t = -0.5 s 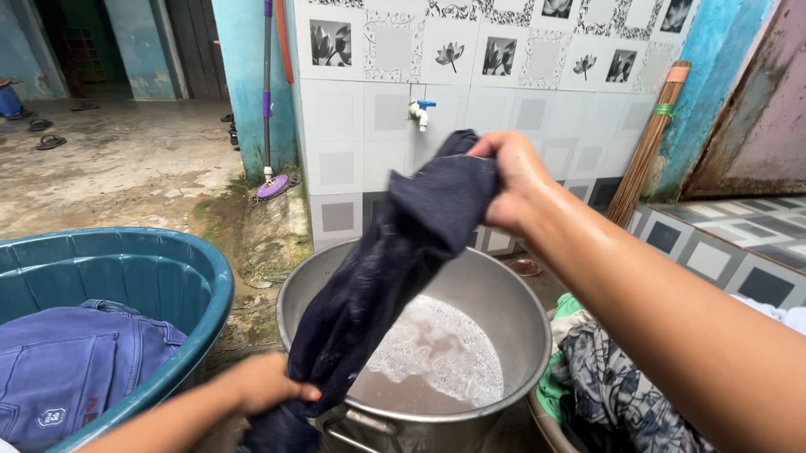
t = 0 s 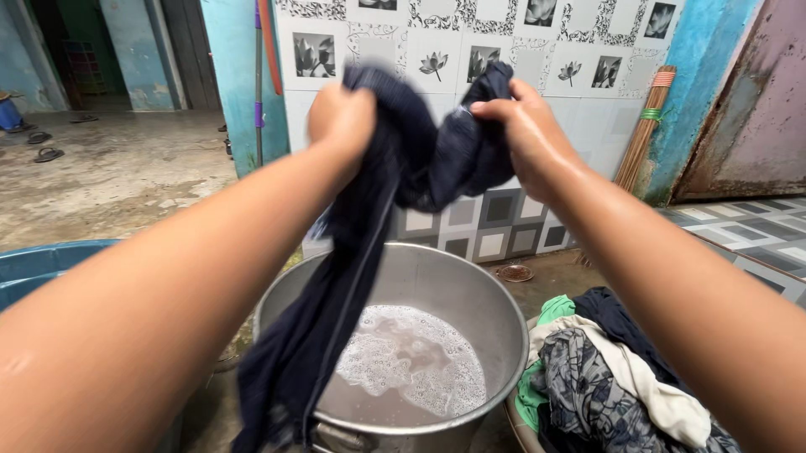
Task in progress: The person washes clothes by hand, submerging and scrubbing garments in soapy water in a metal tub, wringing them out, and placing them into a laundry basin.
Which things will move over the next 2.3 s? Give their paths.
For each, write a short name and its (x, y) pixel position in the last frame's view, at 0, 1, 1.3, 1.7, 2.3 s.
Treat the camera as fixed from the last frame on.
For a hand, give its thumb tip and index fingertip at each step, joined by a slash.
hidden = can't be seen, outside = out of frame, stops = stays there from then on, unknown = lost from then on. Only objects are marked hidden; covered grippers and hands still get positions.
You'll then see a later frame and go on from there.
dark navy garment: (371, 208) (391, 328) (411, 309) (400, 366) (412, 359)
left hand: (361, 100)/(356, 109) (400, 279)/(397, 278) (396, 269)/(388, 249) (363, 374)/(357, 371) (372, 380)/(367, 371)
right hand: (481, 109)/(487, 100) (376, 353)/(393, 351) (451, 253)/(446, 263) (418, 395)/(404, 359) (412, 410)/(411, 387)

